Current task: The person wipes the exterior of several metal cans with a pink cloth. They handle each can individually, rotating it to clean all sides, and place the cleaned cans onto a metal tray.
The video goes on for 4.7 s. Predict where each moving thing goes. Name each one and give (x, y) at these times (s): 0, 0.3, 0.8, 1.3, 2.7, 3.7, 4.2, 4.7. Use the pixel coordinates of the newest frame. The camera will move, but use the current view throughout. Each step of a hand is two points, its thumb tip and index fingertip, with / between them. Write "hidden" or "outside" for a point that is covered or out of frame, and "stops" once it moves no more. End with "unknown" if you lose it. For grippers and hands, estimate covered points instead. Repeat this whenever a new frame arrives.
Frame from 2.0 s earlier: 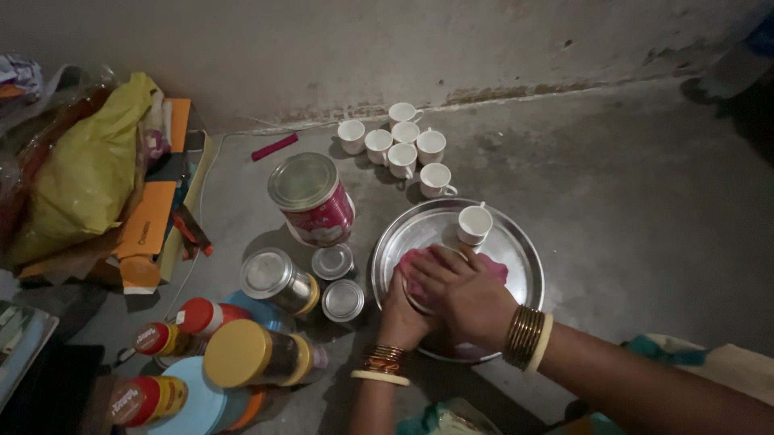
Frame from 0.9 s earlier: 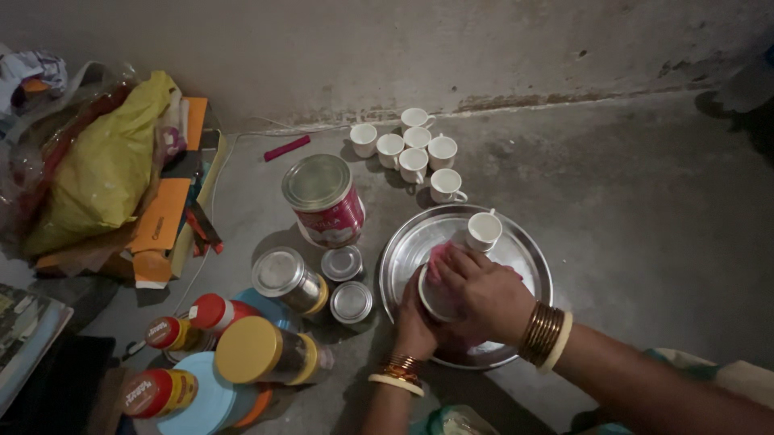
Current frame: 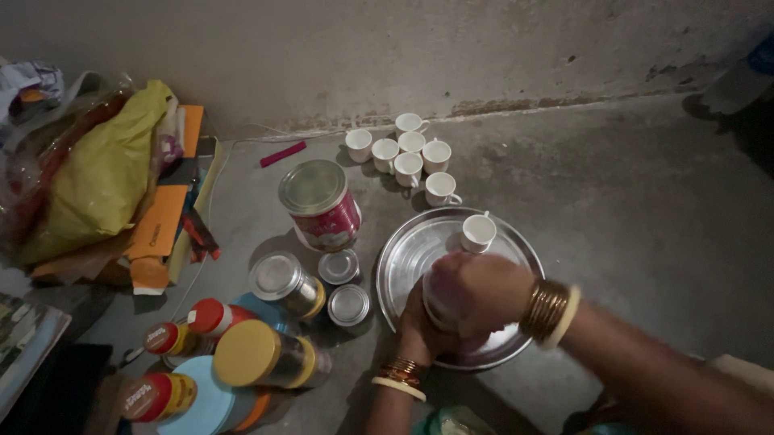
pink cloth: (450, 288) (499, 309) (510, 311) (427, 247) (435, 307) (429, 257) (458, 300) (432, 313)
clear plastic lid: (447, 294) (462, 260) (456, 282) (432, 274) (418, 259) (419, 287) (410, 280) (432, 273)
left hand: (480, 338)/(454, 273) (472, 335)/(426, 259) (458, 281)/(451, 245) (434, 286)/(433, 251) (400, 261)/(390, 230) (400, 256)/(446, 232) (369, 255)/(414, 229) (392, 257)/(440, 232)
right hand: (467, 342)/(440, 263) (479, 284)/(451, 247) (478, 271)/(455, 262) (450, 271)/(429, 239) (432, 315)/(429, 299) (432, 303)/(407, 267) (445, 330)/(429, 325) (430, 308)/(418, 295)

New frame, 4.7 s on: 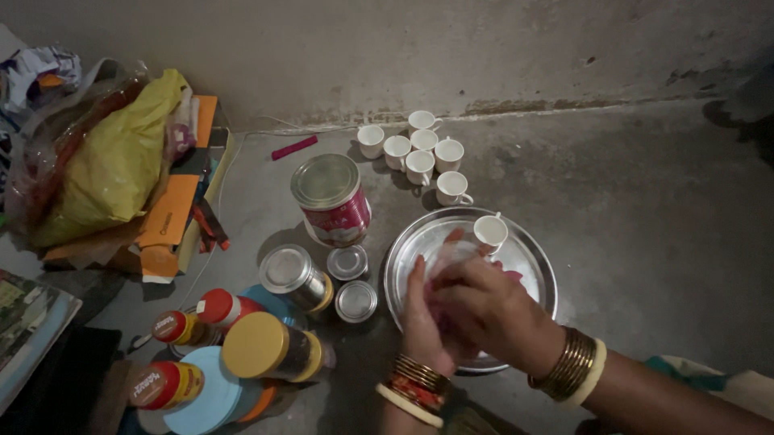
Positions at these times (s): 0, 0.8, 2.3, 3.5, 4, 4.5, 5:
pink cloth: (450, 317) (445, 279) (479, 320) (440, 310) (438, 315) (483, 326) (486, 314)
clear plastic lid: (450, 275) (454, 286) (459, 290) (432, 269) (447, 266) (429, 277) (464, 295)
left hand: (411, 258)/(459, 235) (425, 260)/(466, 234) (431, 263)/(476, 233) (379, 258)/(424, 220) (400, 255)/(448, 218) (383, 254)/(425, 222) (434, 262)/(478, 249)
right hand: (447, 312)/(436, 298) (453, 292)/(448, 277) (470, 271)/(469, 256) (452, 330)/(438, 307) (444, 332)/(432, 312) (466, 303)/(461, 295) (475, 277)/(471, 262)

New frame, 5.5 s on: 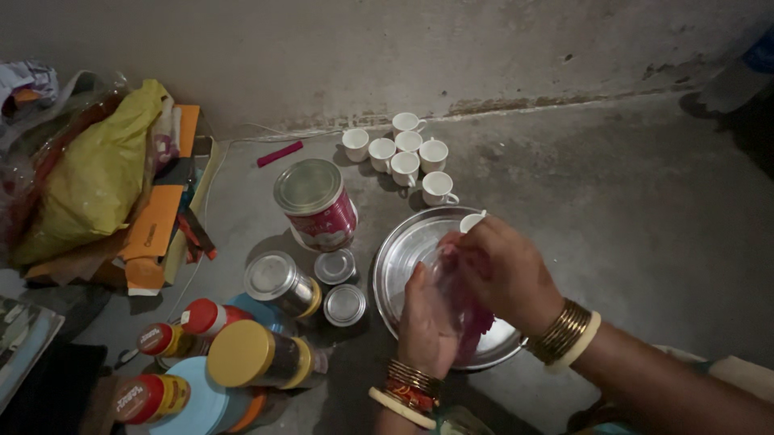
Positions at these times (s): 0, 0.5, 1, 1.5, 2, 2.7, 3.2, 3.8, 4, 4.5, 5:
pink cloth: (472, 312) (469, 317) (469, 309) (459, 312) (458, 295) (518, 214) (444, 248) (523, 201) (504, 228) (488, 266) (426, 257)
clear plastic lid: (445, 288) (446, 297) (445, 288) (429, 278) (403, 272) (409, 276) (419, 278) (401, 275) (401, 276) (412, 280) (414, 285)
left hand: (418, 259)/(458, 236) (418, 269)/(458, 252) (417, 264)/(454, 237) (391, 267)/(420, 229) (351, 264)/(385, 222) (353, 259)/(397, 218) (365, 263)/(411, 225) (348, 261)/(391, 229) (348, 263)/(391, 229) (360, 263)/(404, 234) (365, 271)/(416, 249)
right hand: (459, 261)/(459, 243) (451, 264)/(454, 252) (458, 257)/(461, 245) (453, 266)/(461, 262) (468, 252)/(459, 253) (563, 167)/(558, 164) (448, 279)/(442, 271) (600, 146)/(582, 147) (518, 205)/(502, 206) (489, 235)/(474, 240) (440, 347)/(402, 296)

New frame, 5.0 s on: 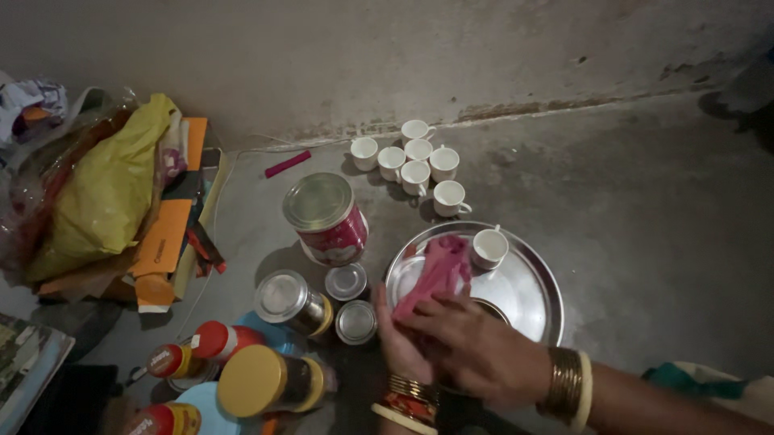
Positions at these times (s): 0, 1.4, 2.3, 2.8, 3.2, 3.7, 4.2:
pink cloth: (435, 275) (429, 309) (434, 277) (432, 272) (496, 247) (436, 285) (491, 282)
clear plastic lid: (423, 302) (432, 284) (422, 294) (419, 295) (412, 303) (416, 300) (429, 264)
left hand: (372, 288)/(425, 265) (389, 282)/(417, 248) (379, 280)/(405, 242) (371, 278)/(407, 239) (353, 285)/(402, 246) (377, 283)/(399, 258) (411, 281)/(406, 264)
right hand: (452, 370)/(411, 316) (458, 347)/(444, 252) (455, 336)/(435, 260) (450, 318)/(428, 262) (517, 217)/(507, 210) (440, 309)/(418, 286) (492, 263)/(487, 259)

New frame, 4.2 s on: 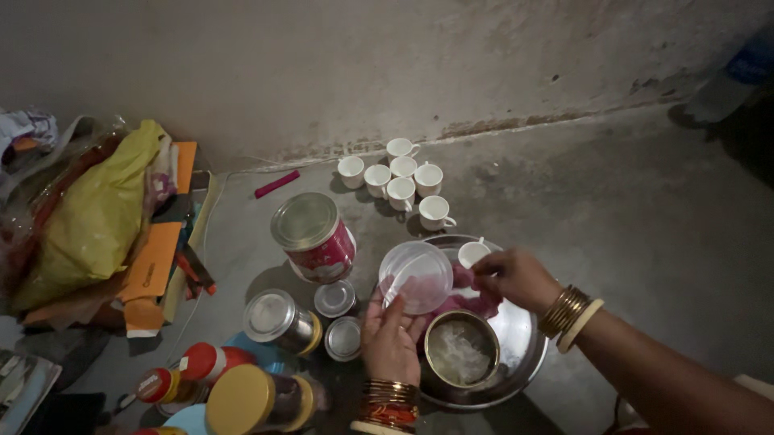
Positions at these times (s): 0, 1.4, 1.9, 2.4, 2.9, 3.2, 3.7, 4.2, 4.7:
pink cloth: (472, 294) (434, 292) (434, 292) (434, 292) (434, 292) (434, 292) (462, 257) (404, 288) (415, 254)
clear plastic lid: (416, 278) (408, 286) (403, 290) (409, 278) (412, 274) (411, 274) (401, 275) (405, 285) hidden
white teacup: (473, 255) (426, 253) (419, 297) (443, 242) (503, 291) (519, 294) stops
left hand: (398, 296)/(394, 280) (395, 300)/(390, 273) (403, 299)/(397, 281) (393, 297)/(388, 275) (394, 296)/(390, 276) (394, 297)/(388, 275) (385, 291)/(378, 273) (407, 300)/(395, 271) (413, 295)/(409, 267)
right hand: (477, 275)/(472, 271) (428, 277)/(426, 254) (406, 299)/(395, 290) (452, 261)/(457, 247) (498, 307)/(501, 299) (455, 267)/(443, 244) (495, 202)/(474, 208) (423, 327)/(400, 273) (413, 319)/(414, 247)

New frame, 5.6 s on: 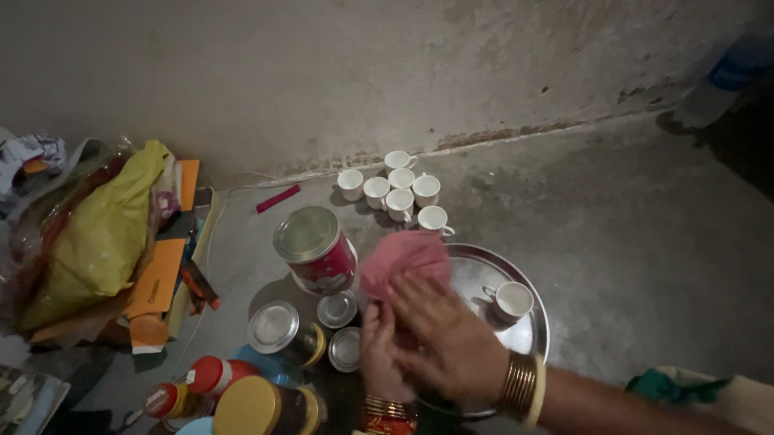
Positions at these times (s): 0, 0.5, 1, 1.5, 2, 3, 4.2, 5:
pink cloth: (405, 262) (420, 269) (422, 272) (423, 269) (422, 271) (477, 258) (431, 276) (451, 256)
clear plastic lid: hidden (413, 289) (408, 279) hidden hidden (407, 288) (423, 294) (432, 287)
left hand: (387, 308)/(391, 286) (401, 308)/(403, 279) (384, 298)/(381, 282) (385, 304)/(401, 276) (395, 303)/(407, 275) (368, 303)/(386, 271) (391, 300)/(418, 280) (422, 306)/(426, 270)
right hand: (397, 357)/(395, 282) (437, 286)/(431, 236) (443, 277)/(448, 242) (411, 349)/(394, 284) (412, 340)/(405, 276) (516, 227)/(501, 234) (421, 358)/(405, 314) (456, 272)/(444, 237)

